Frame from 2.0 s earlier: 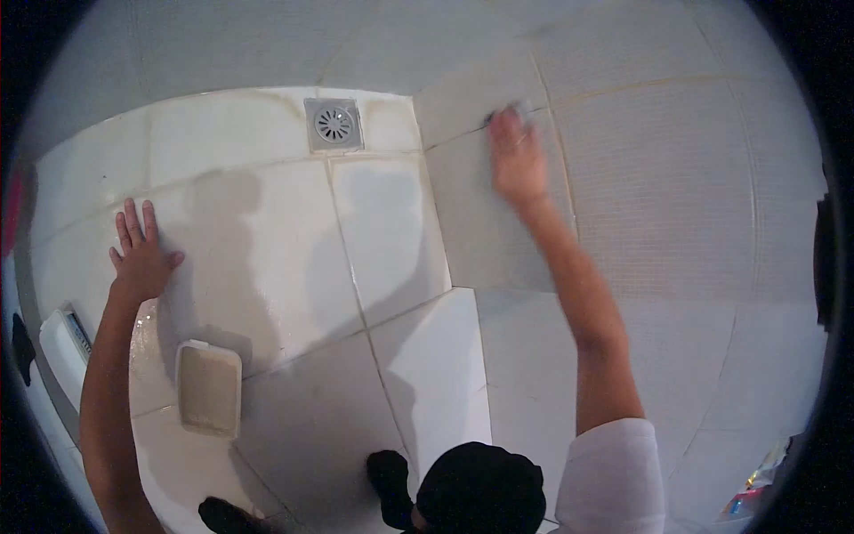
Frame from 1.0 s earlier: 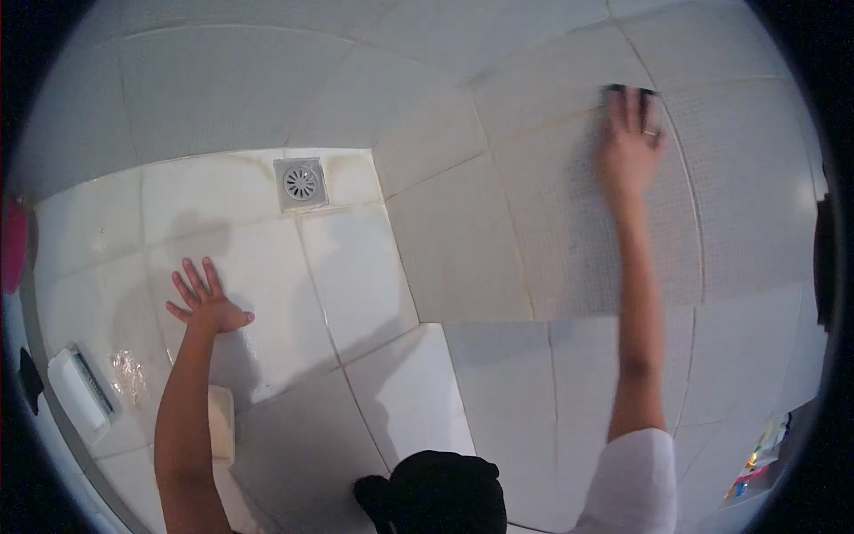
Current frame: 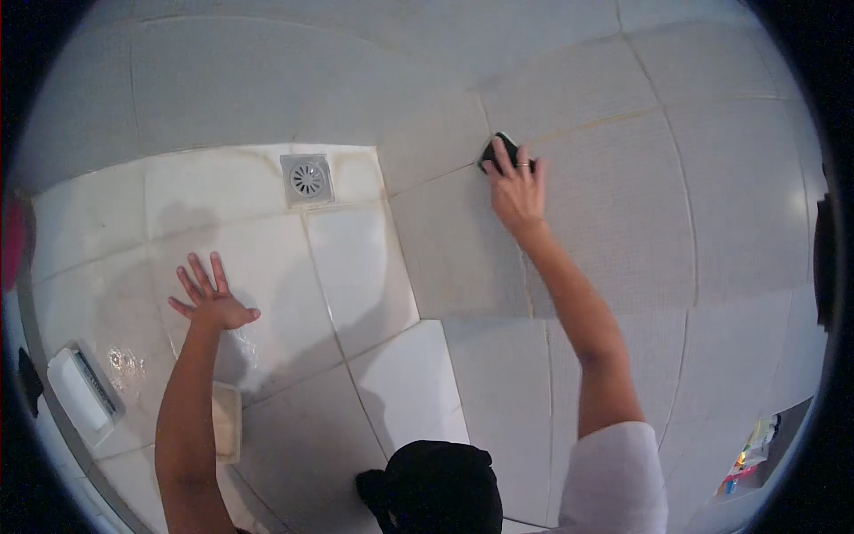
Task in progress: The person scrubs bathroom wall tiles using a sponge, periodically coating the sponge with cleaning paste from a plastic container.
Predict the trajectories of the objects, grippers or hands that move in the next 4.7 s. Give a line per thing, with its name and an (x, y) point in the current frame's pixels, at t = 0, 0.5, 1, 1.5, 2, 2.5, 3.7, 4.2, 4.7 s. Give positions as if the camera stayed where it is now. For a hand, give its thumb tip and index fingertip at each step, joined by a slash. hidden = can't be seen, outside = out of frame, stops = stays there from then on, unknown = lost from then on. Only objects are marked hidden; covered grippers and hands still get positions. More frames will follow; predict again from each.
dark green scouring sponge: (502, 154) (609, 170) (696, 158) (710, 92) (703, 119) (473, 141) (403, 198) (568, 200) (514, 188)
right hand: (510, 175)/(501, 154) (618, 188)/(623, 163) (686, 186)/(688, 161) (683, 98)/(694, 81) (673, 126)/(678, 101) (461, 161)/(461, 138) (397, 218)/(395, 200) (542, 223)/(545, 194) (510, 220)/(506, 197)

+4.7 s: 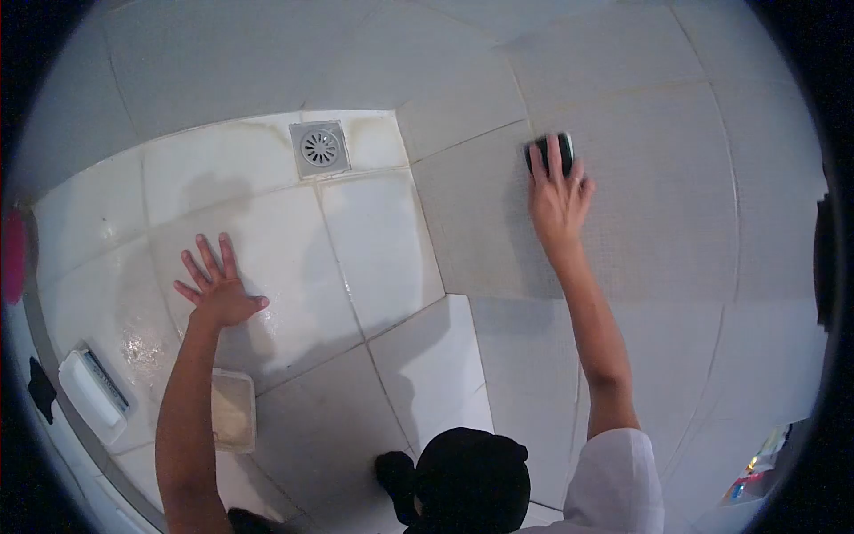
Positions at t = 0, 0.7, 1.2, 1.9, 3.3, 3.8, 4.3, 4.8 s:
dark green scouring sponge: (550, 155) (682, 93) (681, 77) (548, 42) (430, 74) (516, 30) outside outside
right hand: (545, 191)/(541, 165) (659, 105)/(662, 79) (661, 89)/(661, 62) (529, 61)/(539, 40) (411, 77)/(445, 69) (476, 29)/(520, 21) (460, 2)/outside outside

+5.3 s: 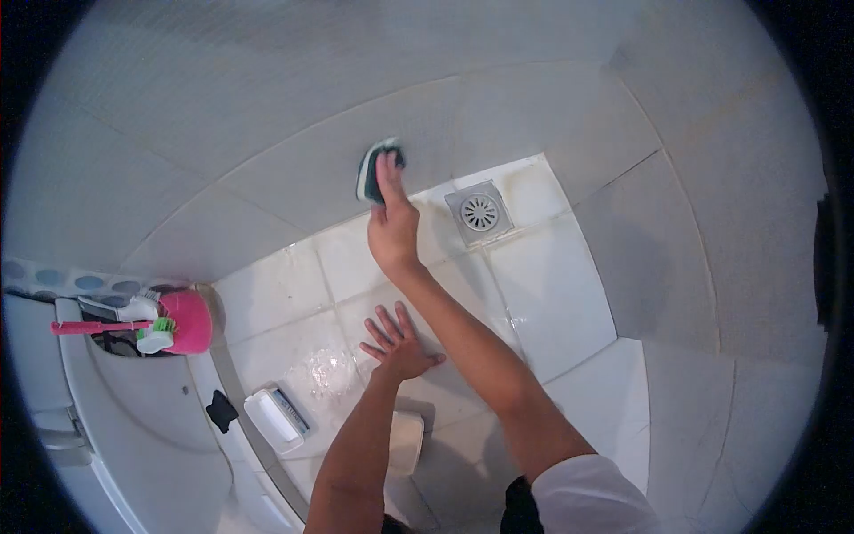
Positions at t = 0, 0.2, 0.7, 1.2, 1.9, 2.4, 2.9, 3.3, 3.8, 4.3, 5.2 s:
dark green scouring sponge: (379, 171) (498, 122) (445, 117) (442, 164) (444, 114) (486, 96) (536, 78) (461, 114) (431, 113) (445, 127) (432, 126)
right hand: (396, 199)/(403, 147) (478, 161)/(498, 114) (457, 165)/(446, 117) (476, 173)/(465, 139) (449, 161)/(458, 118) (498, 122)/(495, 96) (527, 96)/(527, 59) (460, 152)/(443, 118) (425, 116)/(444, 98) (421, 118)/(448, 100) (402, 159)/(383, 137)

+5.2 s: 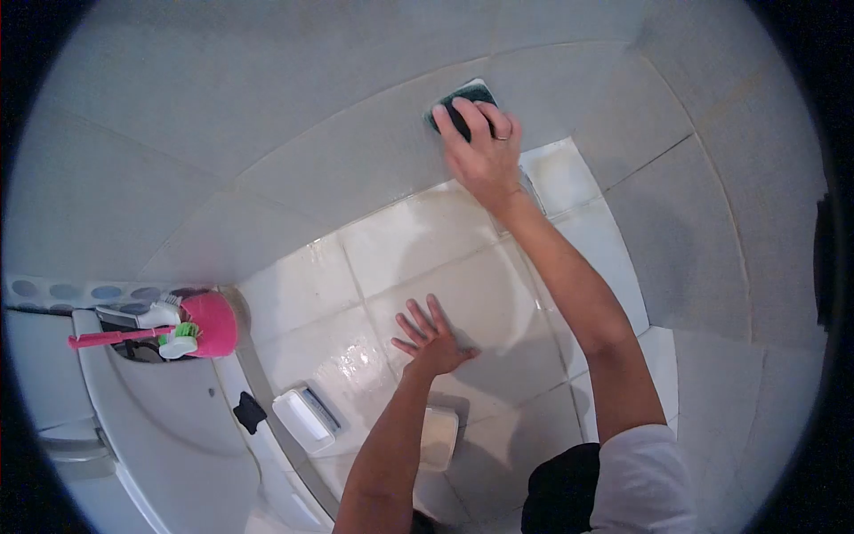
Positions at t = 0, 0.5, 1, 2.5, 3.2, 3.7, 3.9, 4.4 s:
dark green scouring sponge: (463, 112) (516, 115) (601, 157) (804, 327) (779, 242) hidden (788, 354) (784, 302)
left hand: (480, 354)/(426, 298) (479, 355)/(425, 300) (478, 355)/(424, 298) (473, 352)/(424, 296) (376, 419)/(363, 380) (358, 417)/(354, 388) (361, 415)/(356, 386) (350, 430)/(342, 403)
right hand: (432, 147)/(412, 125) (504, 145)/(494, 113) (588, 190)/(591, 143) (769, 346)/(783, 320) (765, 289)/(773, 261) unknown

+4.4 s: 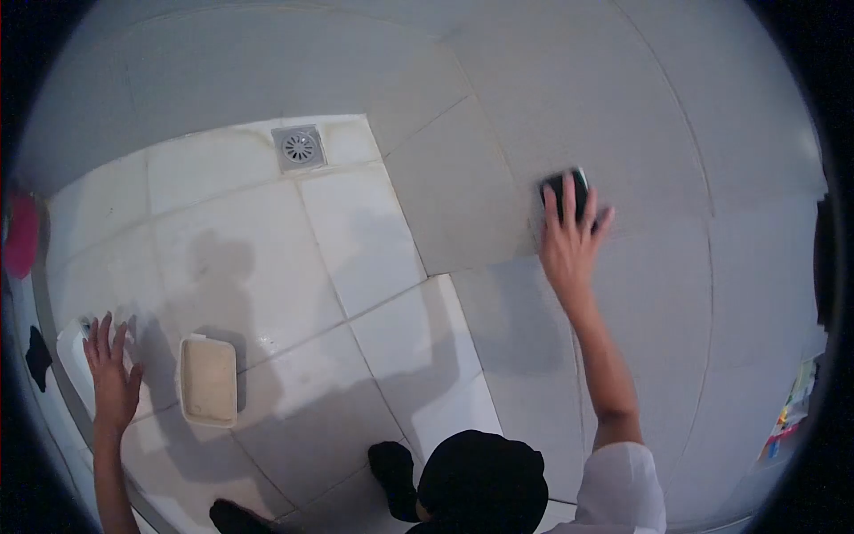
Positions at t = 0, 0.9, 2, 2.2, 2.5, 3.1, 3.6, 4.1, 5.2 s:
dark green scouring sponge: (566, 196) (446, 211) (367, 269) (361, 270) (298, 312) (255, 332) (259, 349) (277, 385) (351, 346)
plastic tub of beige cleaning paste: (208, 382) (208, 382) (210, 379) (213, 380) (224, 378) (234, 381) (242, 385) (245, 385) (222, 375)
left hand: (129, 371)/(119, 326) (137, 373)/(129, 344) (180, 367)/(182, 349) (185, 374)/(184, 354) (202, 374)/(190, 339) (224, 377)/(209, 338) (235, 384)/(216, 339) (239, 388)/(221, 344) (196, 371)/(188, 336)
right hand: (546, 209)/(546, 179) (442, 232)/(436, 213) (361, 290)/(369, 265) (350, 284)/(367, 257) (304, 332)/(291, 306) (270, 354)/(254, 342) (274, 371)/(262, 358) (292, 413)/(281, 397) (364, 339)/(343, 332)

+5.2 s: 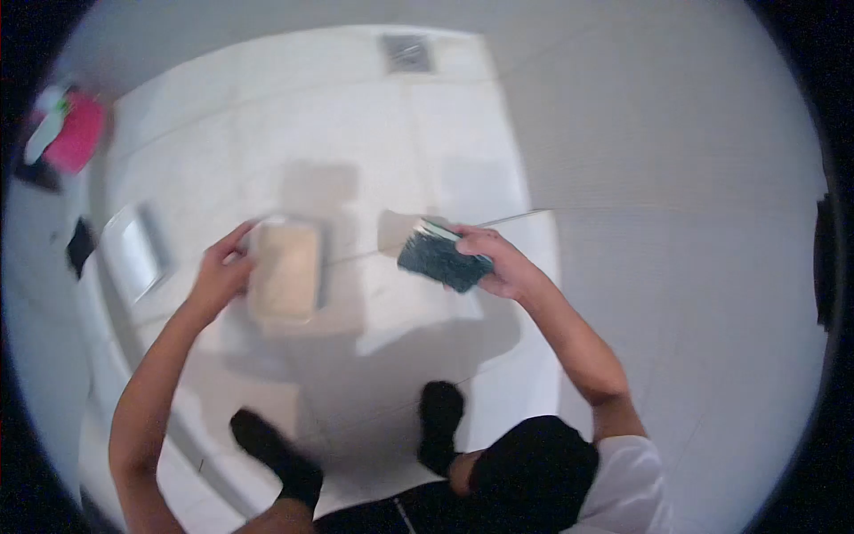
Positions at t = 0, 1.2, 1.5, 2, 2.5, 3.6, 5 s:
dark green scouring sponge: (444, 256) (635, 132) (649, 129) (623, 141) (555, 97) (522, 157) (490, 110)
left hand: (255, 262)/(256, 225) (286, 183)/(276, 136) unknown
right hand: (462, 250)/(437, 240) (618, 160)/(609, 136) (628, 151)/(627, 120) (606, 163)/(605, 123) (548, 123)/(542, 100) (511, 161)/(515, 156) (484, 124)/(494, 107)

